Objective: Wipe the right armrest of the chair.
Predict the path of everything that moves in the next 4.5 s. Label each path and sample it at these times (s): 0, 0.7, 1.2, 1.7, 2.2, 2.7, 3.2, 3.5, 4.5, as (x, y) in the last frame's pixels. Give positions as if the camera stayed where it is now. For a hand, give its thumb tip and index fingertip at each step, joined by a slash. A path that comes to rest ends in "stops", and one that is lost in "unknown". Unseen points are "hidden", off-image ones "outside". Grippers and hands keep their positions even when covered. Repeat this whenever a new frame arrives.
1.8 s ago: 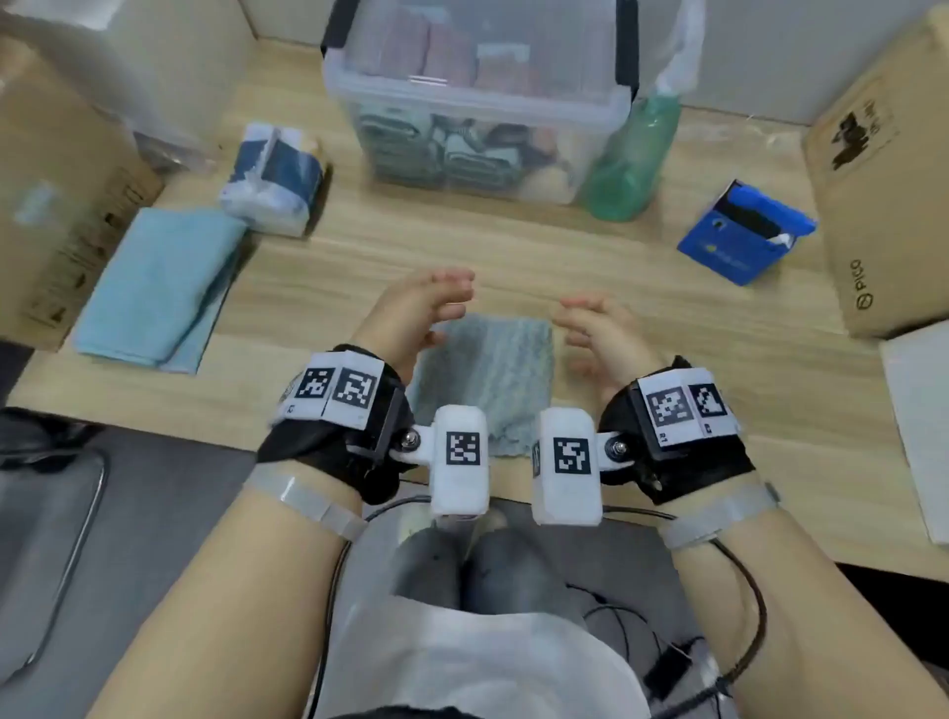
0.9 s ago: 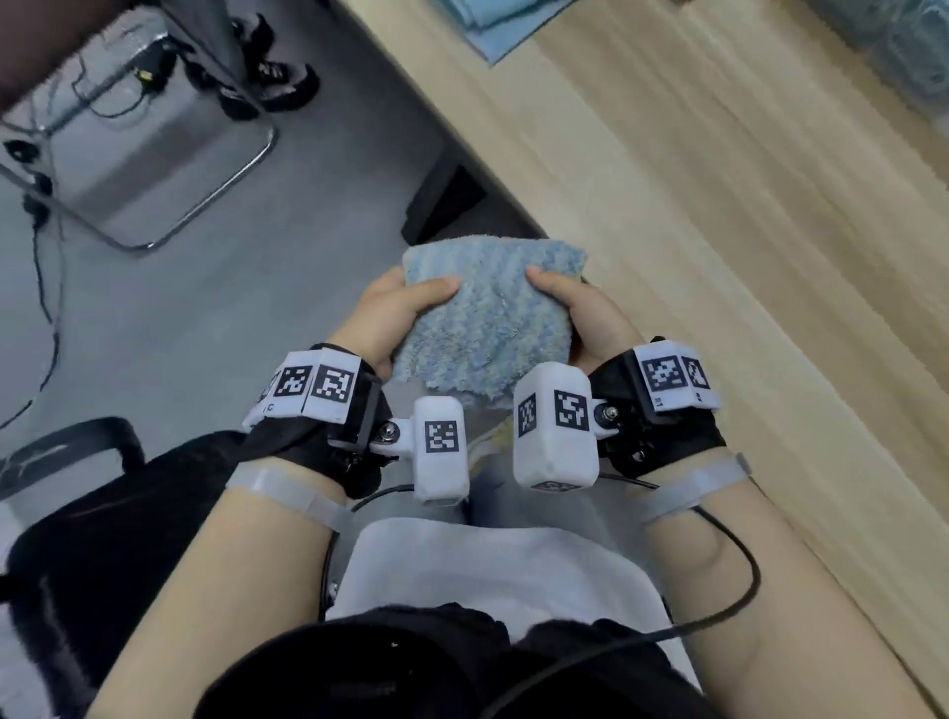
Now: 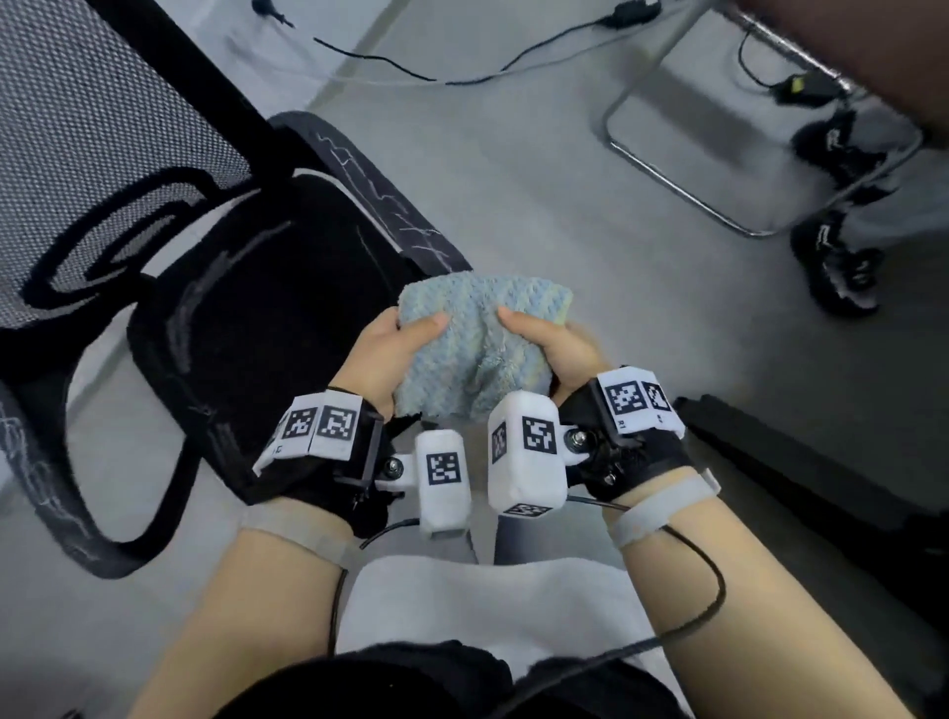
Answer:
fluffy light blue cloth: (480, 341) (452, 242) (425, 275) (409, 234) (398, 207) (403, 203) (414, 220) (426, 249) (418, 276)
left hand: (445, 314)/(450, 310) (403, 269)/(428, 264) (433, 332)/(439, 342) (425, 300)/(423, 297) (433, 328)/(427, 324) (435, 346)/(430, 343) (434, 357)/(433, 352) (434, 339)/(433, 334) (451, 385)/(449, 382)
right hand: (481, 308)/(485, 322) (454, 272)/(458, 266) (440, 301)/(424, 282) (420, 252)/(432, 264) (410, 226)/(415, 227) (415, 213)/(417, 214) (415, 225)/(400, 236) (440, 273)/(424, 275) (439, 303)/(414, 281)

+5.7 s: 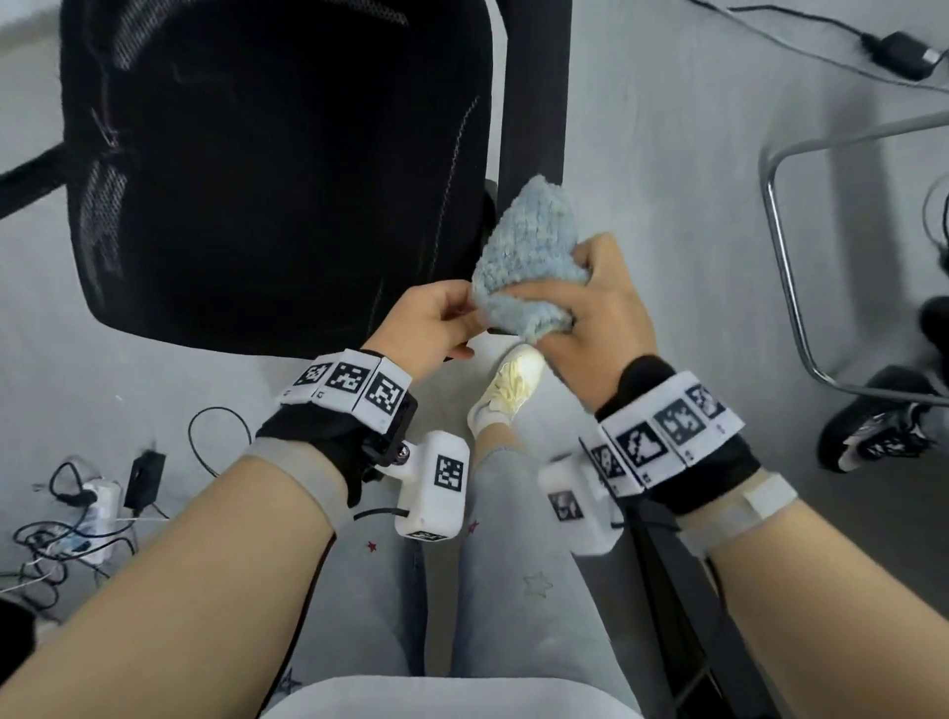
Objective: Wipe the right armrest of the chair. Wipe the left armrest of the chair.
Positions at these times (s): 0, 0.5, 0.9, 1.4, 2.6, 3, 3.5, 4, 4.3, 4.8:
fluffy light blue cloth: (529, 258) (542, 251) (550, 242) (556, 239) (534, 341) (137, 275) outside outside outside outside
left hand: (490, 311)/(503, 306) (491, 333)/(515, 278) (486, 335)/(517, 271) (474, 349)/(514, 270) (356, 293)/(388, 229) outside outside outside outside outside
right hand: (514, 324)/(503, 285) (526, 314)/(516, 276) (536, 310)/(522, 273) (544, 301)/(532, 243) (518, 351)/(513, 324) (136, 269)/(136, 277) outside outside outside outside

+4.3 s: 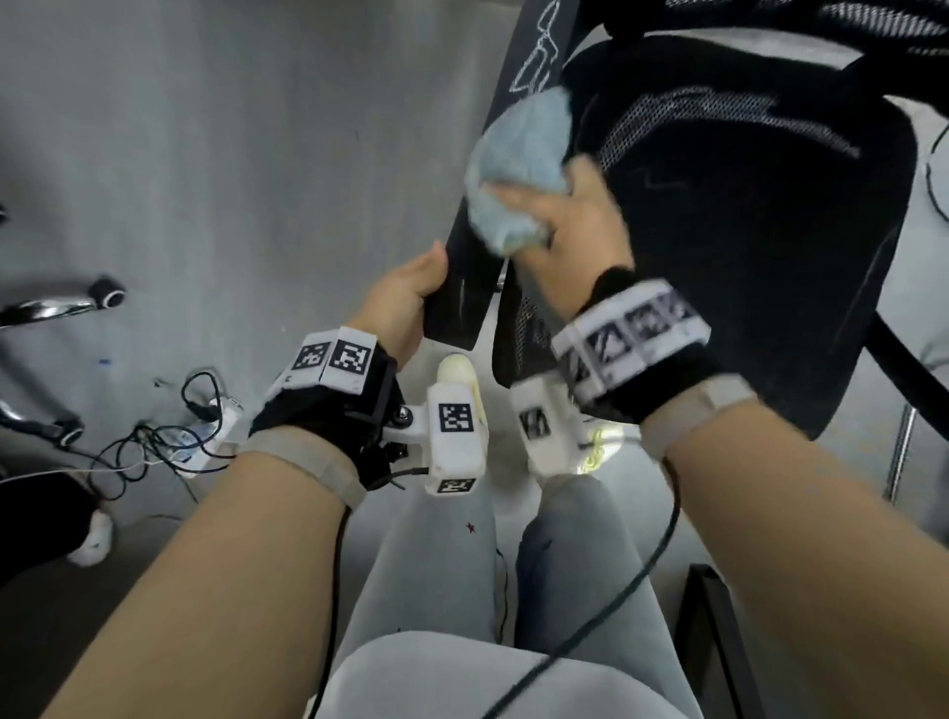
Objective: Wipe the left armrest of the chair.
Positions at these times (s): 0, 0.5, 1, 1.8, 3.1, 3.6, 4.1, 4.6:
fluffy light blue cloth: (519, 169) (530, 176) (570, 267) (596, 234) (610, 176) (616, 141) (626, 98) (607, 132)
left hand: (443, 245)/(480, 249) (458, 275)/(485, 266) (526, 278)/(560, 268) (521, 314)/(555, 296) (551, 240)/(584, 256) (561, 220)/(594, 235) (563, 226)/(592, 242) (558, 244)/(587, 253)
right hand: (494, 231)/(480, 185) (510, 234)/(494, 186) (545, 326)/(530, 280) (578, 281)/(563, 238) (596, 213)/(588, 172) (600, 177)/(598, 150) (609, 126)/(624, 70) (598, 163)/(591, 92)

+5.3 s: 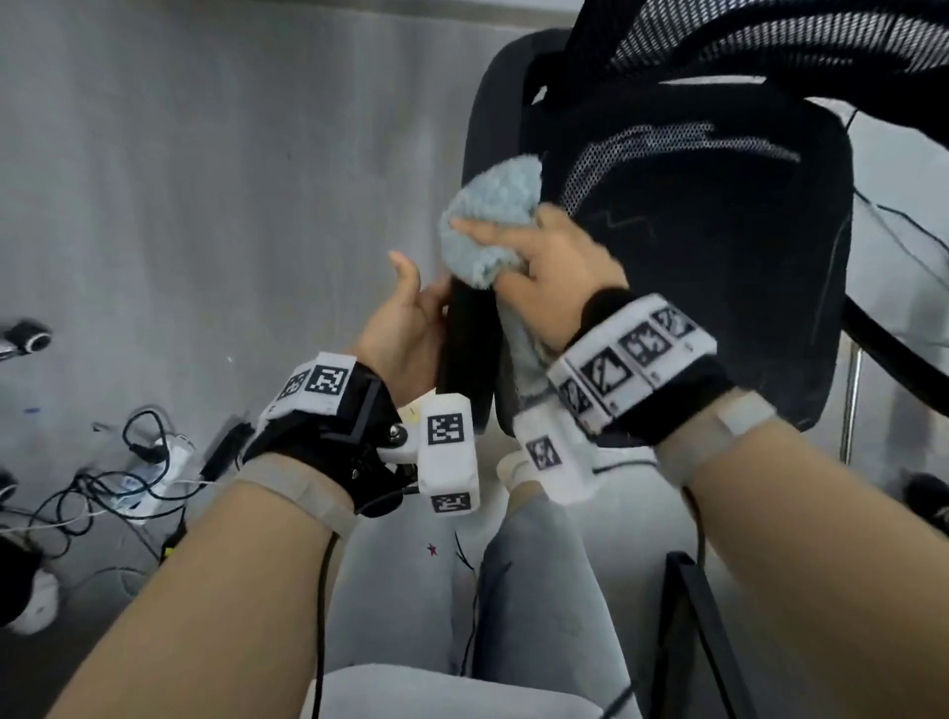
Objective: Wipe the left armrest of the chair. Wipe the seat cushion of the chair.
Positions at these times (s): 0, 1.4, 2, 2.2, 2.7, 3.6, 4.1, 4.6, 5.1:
fluffy light blue cloth: (492, 222) (582, 356) (633, 281) (578, 247) (575, 239) (530, 316) (527, 346) (529, 363) (556, 297)
left hand: (413, 249)/(494, 277) (433, 247)/(455, 236) (522, 358)/(519, 333) (477, 376)/(463, 346) (481, 381)/(481, 344) (480, 400)/(482, 379) (481, 434)/(482, 383) (495, 403)/(498, 368) (539, 373)/(492, 308)
right hand: (487, 258)/(450, 205) (575, 385)/(559, 347) (627, 311)/(614, 266) (566, 289)/(557, 249) (580, 265)/(562, 227) (548, 348)/(516, 329) (548, 375)/(520, 356) (563, 396)/(525, 381) (584, 325)/(542, 302)

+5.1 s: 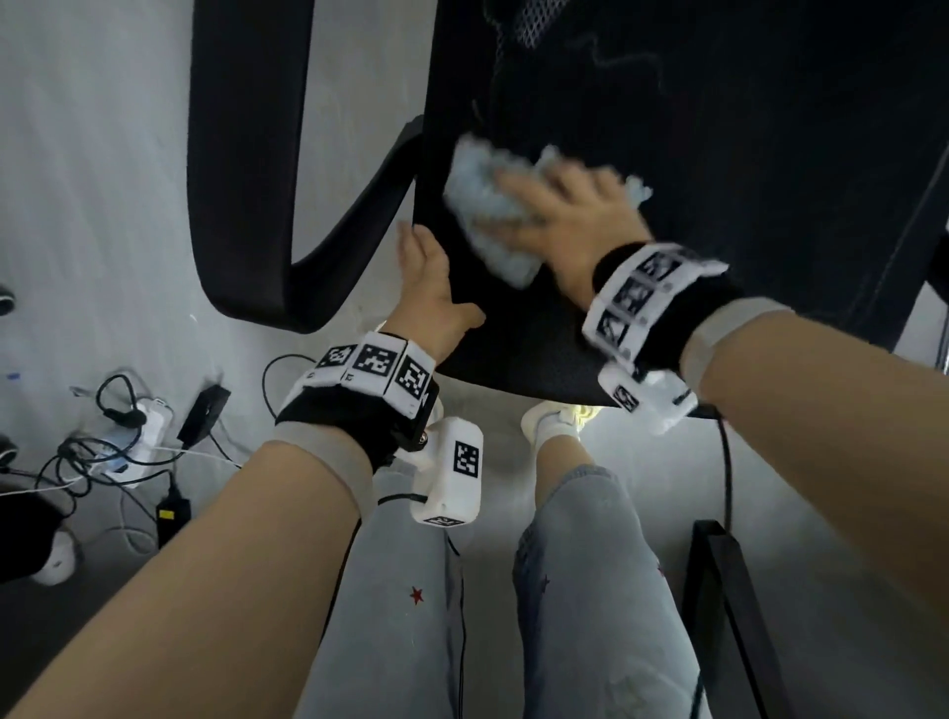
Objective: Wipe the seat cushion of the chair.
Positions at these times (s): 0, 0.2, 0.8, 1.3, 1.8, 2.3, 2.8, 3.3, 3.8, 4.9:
fluffy light blue cloth: (498, 205) (572, 93) (506, 158) (472, 122) (462, 130) (494, 91) (518, 55) (508, 149) (522, 152) outside
left hand: (482, 316)/(418, 229) (481, 301)/(443, 202) (527, 270)/(419, 152) (524, 221)/(408, 136) (514, 224)/(416, 144) (514, 237)/(411, 149) (512, 242)/(411, 155) (518, 233)/(410, 151) (516, 231)/(412, 154) (533, 179)/(414, 64)
right hand: (540, 243)/(482, 215) (573, 165)/(546, 99) (533, 217)/(484, 159) (498, 186)/(447, 124) (498, 176)/(441, 133) (531, 133)/(478, 104) (538, 135)/(490, 89) (508, 218)/(486, 163) (523, 201)/(500, 176) outside

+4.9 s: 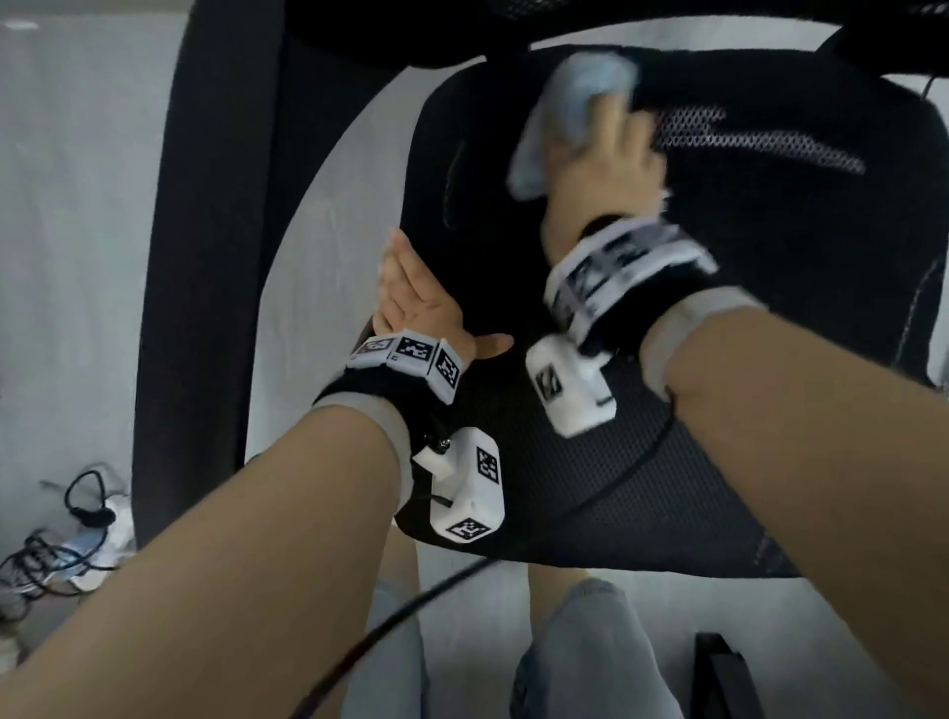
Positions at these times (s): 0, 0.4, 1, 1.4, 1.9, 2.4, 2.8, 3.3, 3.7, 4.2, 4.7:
fluffy light blue cloth: (569, 119) (566, 117) (442, 223) (459, 249) (533, 205) (609, 162) (607, 143) (596, 136) (540, 158) (592, 158) (662, 190)
left hand: (508, 336)/(393, 235) (503, 335)/(393, 243) (498, 322)/(393, 241) (501, 318)/(389, 240) (506, 338)/(394, 239) (554, 335)/(456, 187) (581, 331)/(483, 175) (586, 327)/(484, 183) (590, 262)/(486, 171) (595, 316)/(480, 187) (588, 327)/(534, 185)
right hand: (573, 157)/(581, 124) (569, 147)/(573, 97) (454, 246)/(437, 243) (485, 303)/(460, 290) (567, 247)/(527, 220) (630, 216)/(599, 158) (613, 202)/(584, 131) (621, 177)/(602, 114) (553, 196)/(525, 144) (609, 199)/(591, 139) (674, 247)/(657, 172)

